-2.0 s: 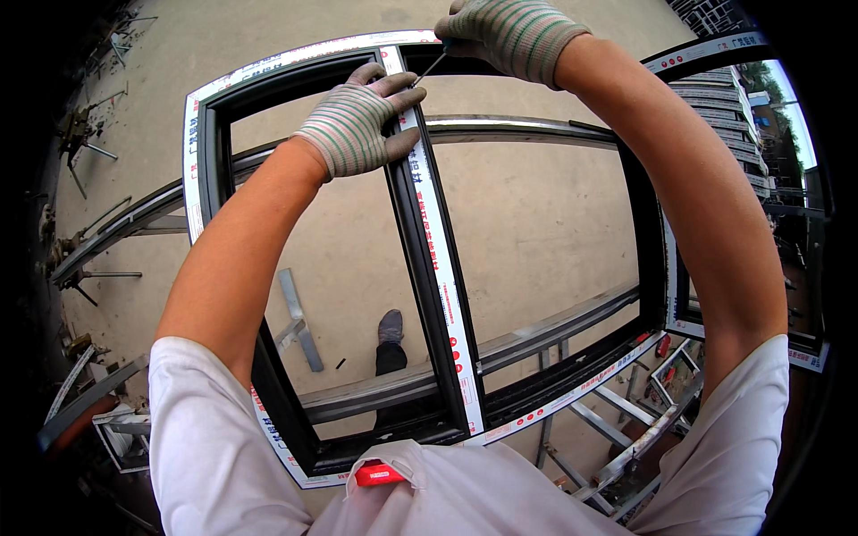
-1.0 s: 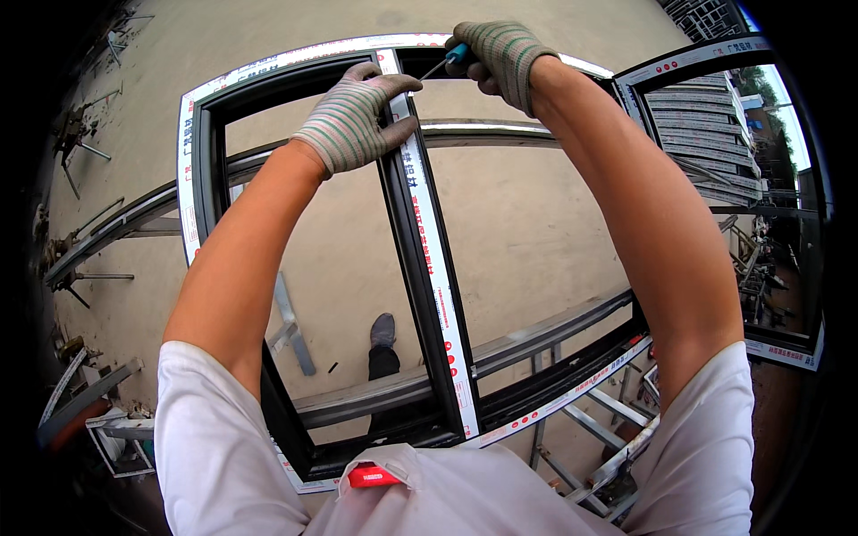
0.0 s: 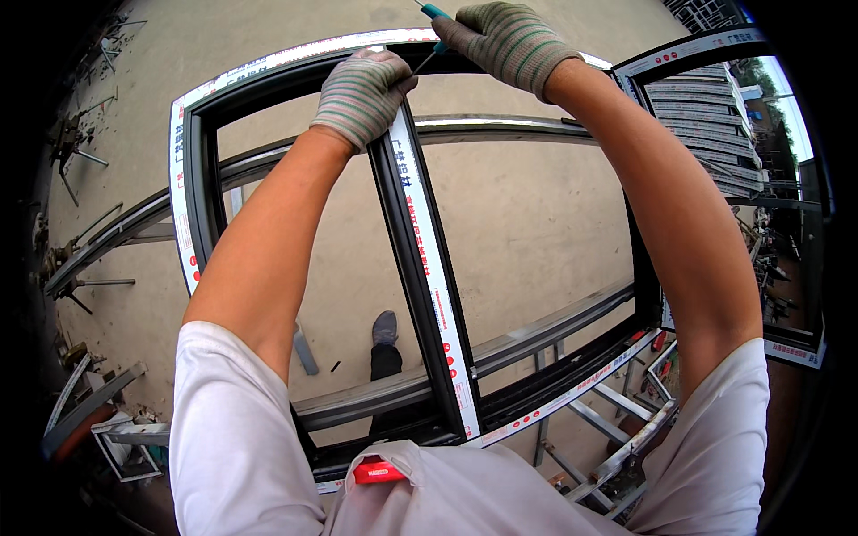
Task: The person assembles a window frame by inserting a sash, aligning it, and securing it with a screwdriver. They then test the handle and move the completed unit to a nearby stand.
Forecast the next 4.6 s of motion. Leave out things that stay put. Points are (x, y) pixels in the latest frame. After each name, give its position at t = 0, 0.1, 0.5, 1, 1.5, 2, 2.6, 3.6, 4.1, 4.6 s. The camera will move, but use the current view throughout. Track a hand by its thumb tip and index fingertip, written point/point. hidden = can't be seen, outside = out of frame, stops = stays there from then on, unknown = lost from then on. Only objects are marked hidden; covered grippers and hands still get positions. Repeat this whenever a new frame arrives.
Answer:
right hand: (446, 26)/(462, 42) (443, 21)/(458, 50) (441, 43)/(452, 10) (461, 50)/(465, 20) (463, 18)/(460, 23) (435, 23)/(460, 43) (468, 50)/(456, 23) (453, 40)/(462, 39) (461, 44)/(462, 41) (436, 42)/(461, 41)

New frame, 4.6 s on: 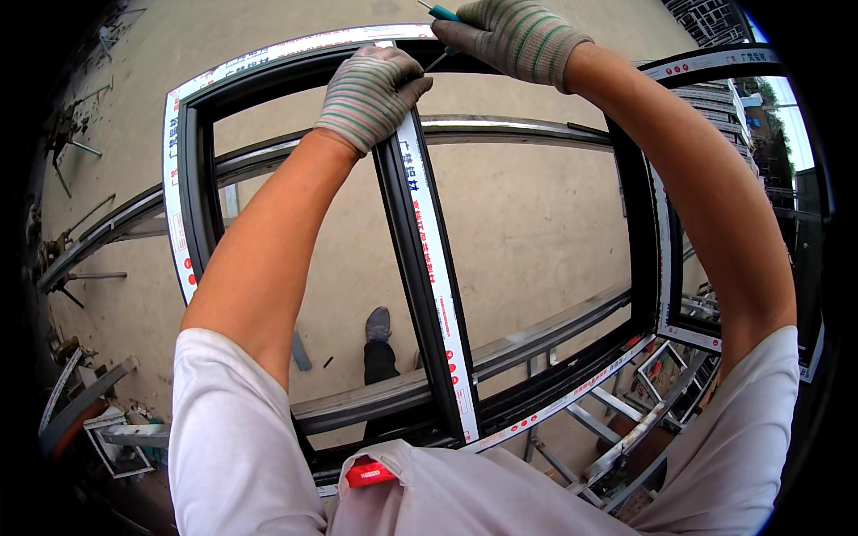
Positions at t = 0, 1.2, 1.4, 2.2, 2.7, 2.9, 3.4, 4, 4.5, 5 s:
teal T-handle hex key: (446, 46) (452, 55) (457, 52) (458, 50) (454, 49) (450, 44) (471, 14) (618, 372) (528, 500) outside
left hand: (426, 81)/(417, 76) (426, 81)/(418, 77) (424, 80)/(416, 77) (425, 79)/(417, 76) (425, 80)/(417, 76) (427, 82)/(417, 77) (425, 89)/(413, 68) (392, 75)/(390, 60) (422, 153)/(403, 119) (530, 425)/(537, 411)
right hand: (453, 40)/(478, 40) (445, 36)/(485, 60) (438, 21)/(482, 69) (476, 64)/(472, 40) (449, 46)/(489, 46) (452, 48)/(474, 45) outside/(509, 3) (613, 360)/(600, 369) (517, 482)/(505, 482) (449, 533)/(442, 529)

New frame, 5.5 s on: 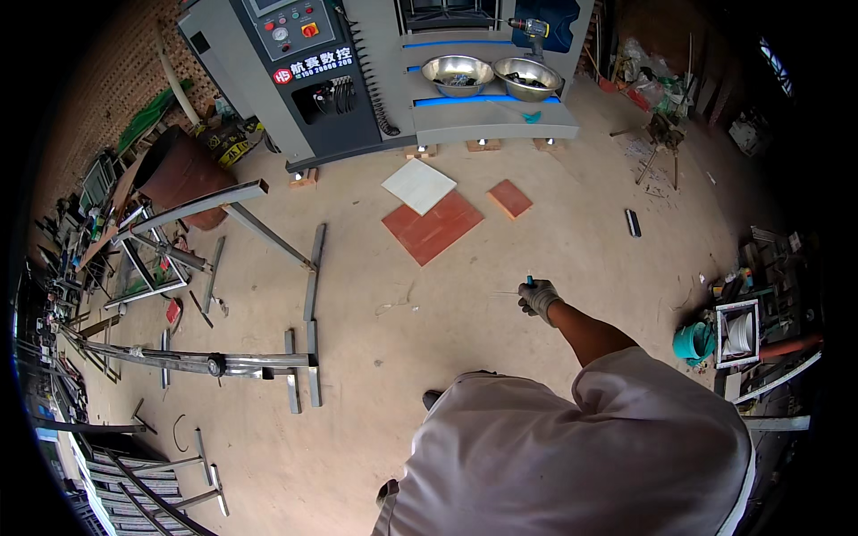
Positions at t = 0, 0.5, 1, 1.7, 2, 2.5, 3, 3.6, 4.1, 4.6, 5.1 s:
teal T-handle hex key: (526, 285) (522, 148) (488, 114) (486, 111) (486, 111) hidden hidden hidden hidden hidden hidden
teal T-handle hex key: (530, 115) (530, 115) (530, 115) (533, 126) (526, 163) (391, 447) outside outside outside outside hidden
black window sash with handle: (87, 440) (87, 440) (87, 440) (87, 440) (87, 440) (87, 440) (87, 440) (87, 440) outside hidden hidden
left hand: (381, 474)/(383, 473) (368, 450)/(372, 451) (426, 414)/(429, 417) (448, 424)/(451, 426) (449, 427)/(450, 427) (438, 449)/(394, 463) outside outside outside outside unknown
right hand: (519, 285)/(519, 292) (511, 146)/(509, 153) (498, 113)/(501, 119) (533, 133)/(540, 130) (517, 167)/(524, 173) (389, 434)/(396, 429) outside unknown

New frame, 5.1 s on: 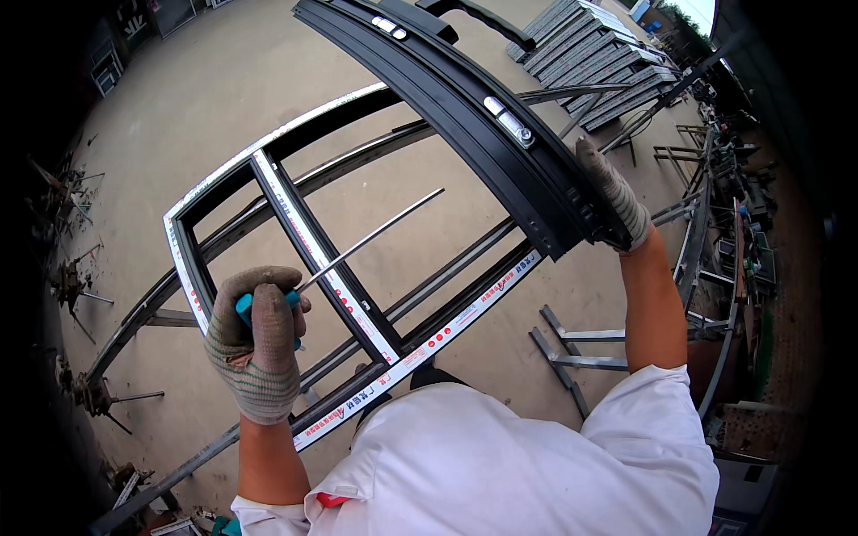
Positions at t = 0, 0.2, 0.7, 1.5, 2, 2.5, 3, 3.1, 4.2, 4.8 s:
teal T-handle hex key: (302, 287) (335, 237) (354, 168) (478, 86) (480, 70) (434, 97) (371, 165) (322, 168) (219, 88) (218, 88)
black window sash with handle: (476, 121) (471, 128) (456, 127) (464, 143) (457, 144) (440, 155) (416, 152) (421, 160) (409, 144) (405, 143)
left hand: (268, 286)/(281, 274) (303, 241)/(308, 228) (333, 176)/(337, 160) (365, 65)/(487, 54) (362, 137)/(421, 74) (415, 159)/(382, 124) (395, 140)/(343, 137) (326, 121)/(295, 133) (209, 84)/(219, 89) (207, 78)/(217, 89)
right hand: (578, 125)/(525, 151) (565, 136)/(512, 159) (558, 143)/(511, 164) (546, 139)/(518, 178) (543, 139)/(513, 176) (531, 150)/(489, 178) (507, 188)/(475, 196) (501, 191)/(472, 200) (443, 202)/(474, 187) (428, 200)/(458, 189)

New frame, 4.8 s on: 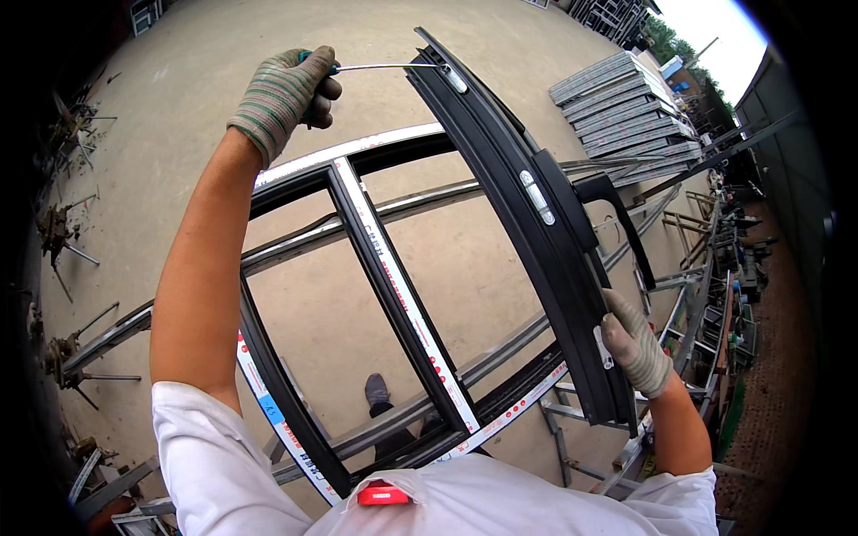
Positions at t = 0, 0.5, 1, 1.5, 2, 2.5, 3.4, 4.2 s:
teal T-handle hex key: (343, 67) (358, 37) (370, 29) (366, 26) (360, 37) (349, 39) (373, 32) (366, 40)
left hand: (336, 46)/(338, 67) (341, 17)/(347, 30) (352, 13)/(355, 20) (353, 8)/(354, 19) (379, 20)/(350, 47) (362, 11)/(342, 45) outside/(360, 31) (380, 16)/(346, 49)

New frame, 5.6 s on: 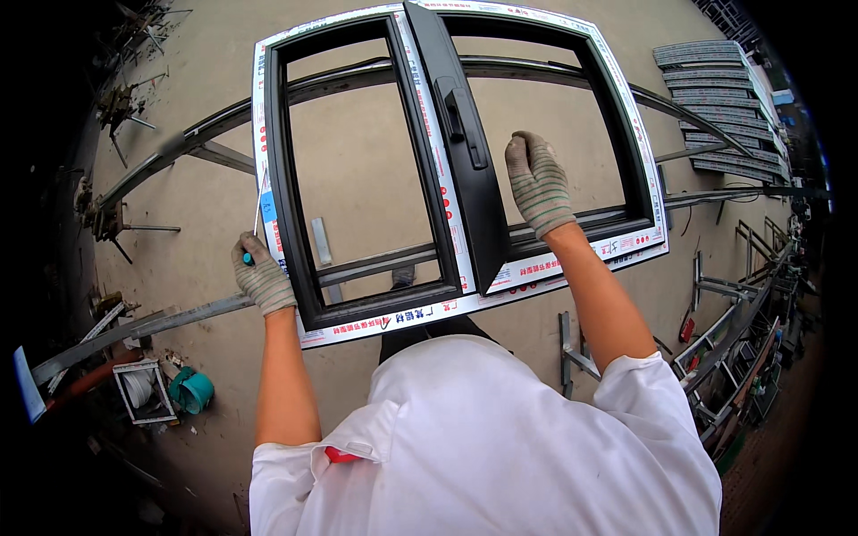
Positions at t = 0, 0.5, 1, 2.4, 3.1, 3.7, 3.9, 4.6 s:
teal T-handle hex key: (252, 241) (261, 231) (260, 235) (252, 235) (253, 232) (267, 232) stops
black window sash with handle: (536, 141) (522, 134) (522, 126) (533, 159) (539, 161) (529, 138) (530, 132) (528, 142)
left hand: (246, 233)/(251, 233) (255, 230)/(259, 234) (254, 234)/(260, 238) (245, 234)/(252, 235) (248, 232)/(255, 234) (265, 228)/(271, 235) (268, 227)/(271, 232) (272, 227)/(274, 231)
right hand: (508, 139)/(511, 137) (449, 92)/(463, 121) (454, 114)/(472, 102) (435, 100)/(440, 123) (434, 101)/(441, 128) (443, 112)/(465, 124) (445, 115)/(467, 121) (467, 114)/(472, 92)

